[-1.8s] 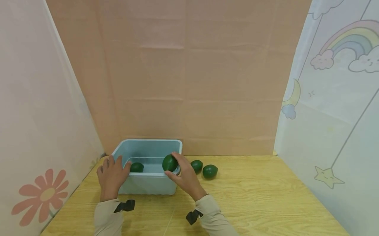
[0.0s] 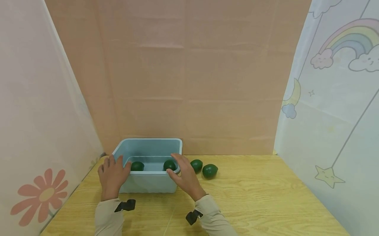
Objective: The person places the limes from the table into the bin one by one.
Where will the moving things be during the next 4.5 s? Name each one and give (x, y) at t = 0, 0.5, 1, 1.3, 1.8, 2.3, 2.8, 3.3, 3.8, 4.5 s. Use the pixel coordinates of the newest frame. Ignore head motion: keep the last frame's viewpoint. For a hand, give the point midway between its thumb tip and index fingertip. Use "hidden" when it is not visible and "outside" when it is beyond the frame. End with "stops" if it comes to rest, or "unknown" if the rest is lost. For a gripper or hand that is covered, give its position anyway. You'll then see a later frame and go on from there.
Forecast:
right hand: (170, 164) (171, 164) (173, 163) (173, 162) (175, 161) (175, 160) (177, 159) (177, 159) stops

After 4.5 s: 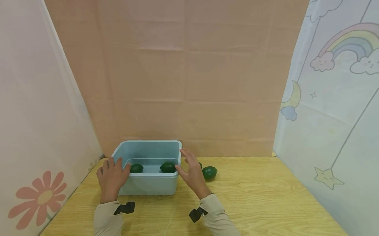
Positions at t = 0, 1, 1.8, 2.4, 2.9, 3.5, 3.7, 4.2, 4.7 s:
right hand: (180, 159) (181, 159) (182, 158) (184, 157) (186, 157) (188, 156) stops

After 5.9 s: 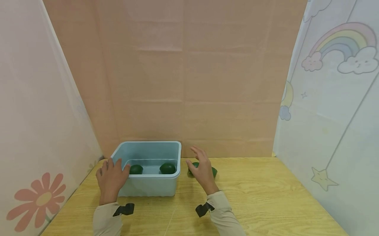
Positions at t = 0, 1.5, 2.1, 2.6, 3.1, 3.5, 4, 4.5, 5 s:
right hand: (191, 155) (194, 155) (195, 154) (195, 155) stops

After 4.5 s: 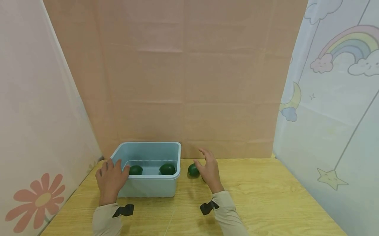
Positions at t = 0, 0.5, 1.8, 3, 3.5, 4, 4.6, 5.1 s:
right hand: (198, 155) (198, 156) (199, 158) (201, 160) (202, 162) (202, 165) stops

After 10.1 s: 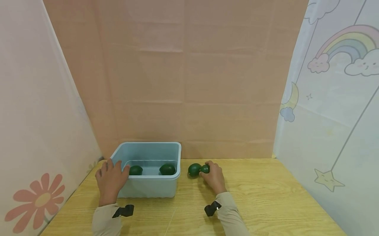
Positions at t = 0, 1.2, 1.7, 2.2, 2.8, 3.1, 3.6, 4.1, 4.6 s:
green lime: (207, 170) (206, 167) (206, 166) (206, 164) (206, 163) stops
right hand: (205, 170) (205, 167) (205, 166) (205, 164) (205, 162) (204, 161) stops

